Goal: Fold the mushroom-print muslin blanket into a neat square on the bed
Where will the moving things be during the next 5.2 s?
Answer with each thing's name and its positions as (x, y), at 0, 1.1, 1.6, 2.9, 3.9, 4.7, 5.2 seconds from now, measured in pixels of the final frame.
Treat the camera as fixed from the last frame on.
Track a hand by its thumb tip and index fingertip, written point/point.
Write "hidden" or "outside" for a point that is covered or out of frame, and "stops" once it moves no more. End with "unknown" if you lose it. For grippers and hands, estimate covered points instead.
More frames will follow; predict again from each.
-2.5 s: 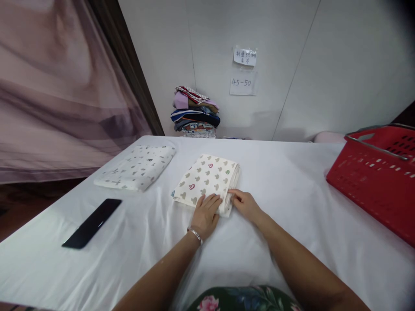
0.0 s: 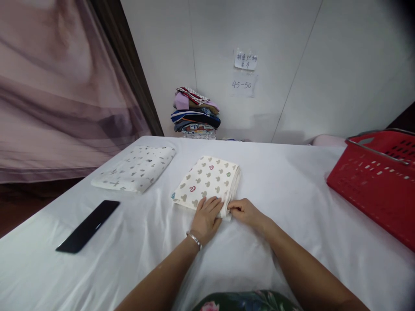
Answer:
mushroom-print muslin blanket: (208, 184) (206, 185) (206, 185) (210, 188) (224, 212) (224, 213) (222, 216)
left hand: (217, 217)/(225, 204) (222, 219)/(228, 206) (224, 222)/(226, 211) (184, 205)/(184, 196) (223, 224)/(220, 205) (220, 216)/(218, 200) (214, 192)/(208, 182)
right hand: (235, 211)/(227, 216) (221, 177)/(228, 168) (211, 189)/(214, 179) (239, 213)/(221, 203) (235, 180)/(237, 175) (235, 177)/(239, 171) (218, 194)/(222, 181)

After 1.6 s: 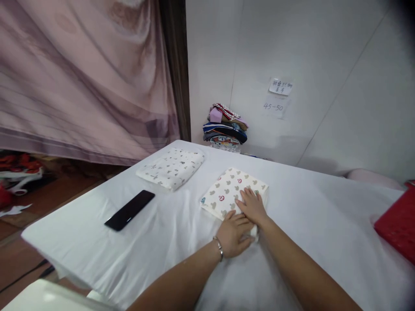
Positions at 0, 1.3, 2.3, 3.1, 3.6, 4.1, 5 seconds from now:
mushroom-print muslin blanket: (235, 196) (239, 199) (250, 228) (250, 229) (246, 233) (248, 229) (246, 197)
left hand: (252, 239)/(255, 227) (212, 211)/(212, 202) (250, 241)/(247, 219) (248, 231)/(245, 214) (241, 205)/(234, 193) (224, 193)/(214, 191) (225, 184)/(222, 188)
right hand: (237, 201)/(240, 192) (268, 234)/(249, 218) (264, 198)/(264, 193) (263, 195)/(266, 189) (245, 208)/(248, 196) (272, 217)/(278, 206) (272, 195)/(277, 190)

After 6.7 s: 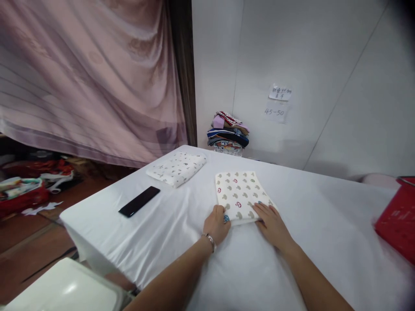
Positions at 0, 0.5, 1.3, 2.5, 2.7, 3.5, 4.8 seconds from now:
mushroom-print muslin blanket: (243, 194) (244, 196) (241, 197) (271, 222) (270, 220) (267, 220) (265, 220)
left hand: (226, 221)/(225, 214) (237, 186)/(230, 176) (220, 174)/(215, 172) (238, 209)/(233, 206) (236, 209)/(232, 205) (245, 197)/(241, 196) (238, 195)/(238, 202)
right hand: (261, 221)/(251, 206) (260, 222)/(251, 207) (268, 210)/(268, 199) (300, 207)/(305, 203) (295, 203)/(299, 197) (253, 206)/(256, 198) (242, 195)/(245, 188)

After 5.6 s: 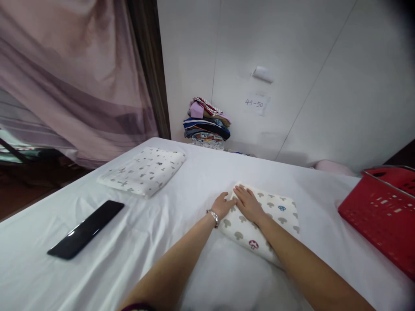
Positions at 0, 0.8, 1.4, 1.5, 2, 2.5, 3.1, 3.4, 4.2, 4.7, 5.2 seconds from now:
mushroom-print muslin blanket: (261, 223) (260, 219) (233, 206) (220, 204) (220, 204) (219, 203) (221, 202) (223, 205) (219, 207) (222, 206) (239, 205)
left hand: (236, 200)/(228, 193) (230, 197)/(230, 196) (216, 177)/(215, 173) (208, 177)/(207, 175) (236, 194)/(234, 186) (252, 196)/(250, 189) (259, 210)/(256, 194) (233, 195)/(226, 184) (224, 180)/(217, 172) (201, 181)/(194, 187) (213, 190)/(206, 194)
right hand: (236, 199)/(233, 189) (274, 212)/(273, 200) (268, 211)/(276, 198) (259, 212)/(265, 199) (261, 203)/(263, 197) (257, 193)/(256, 197) (258, 194)/(256, 196) (259, 196)/(258, 192) (257, 197)/(257, 191) (254, 198)/(258, 190) (268, 192)/(275, 188)

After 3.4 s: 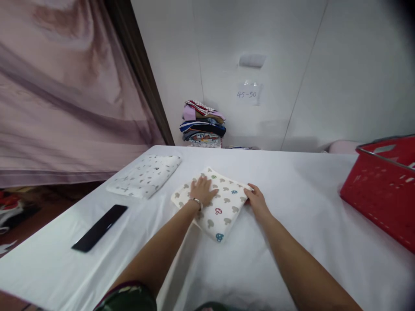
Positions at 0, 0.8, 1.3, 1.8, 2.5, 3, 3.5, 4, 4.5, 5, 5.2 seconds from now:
mushroom-print muslin blanket: (212, 200) (210, 203) (213, 202) (229, 200) stops
left hand: (221, 190)/(215, 181) (214, 177)/(209, 170) (191, 181)/(188, 187) (203, 188)/(199, 192) (211, 191)/(207, 183) (211, 191)/(208, 183) (218, 181)/(213, 173) (219, 181)/(213, 173) (219, 177)/(214, 172) (221, 176)/(215, 170) (218, 178)/(214, 172)
right hand: (245, 189)/(247, 185) (244, 190)/(247, 184) (241, 191)/(248, 183) (255, 184)/(267, 179) (250, 198)/(261, 186) (250, 208)/(263, 194) (250, 209)/(263, 196) (250, 181)/(263, 176) (252, 184)/(262, 177) (252, 185)/(261, 177) unknown

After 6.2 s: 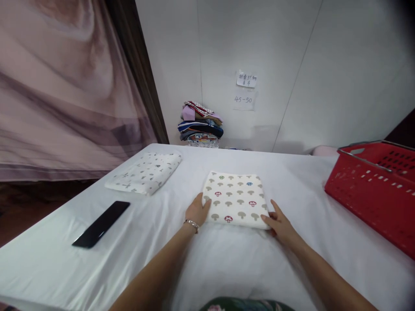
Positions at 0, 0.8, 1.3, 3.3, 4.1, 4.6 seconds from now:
left hand: (208, 200)/(202, 194) (218, 203)/(215, 192) (207, 198)/(203, 191) unknown
right hand: (264, 213)/(272, 199) (247, 215)/(246, 202) (257, 189)/(266, 185) (224, 192)/(222, 183) (214, 181)/(214, 174) (219, 180)/(219, 173)

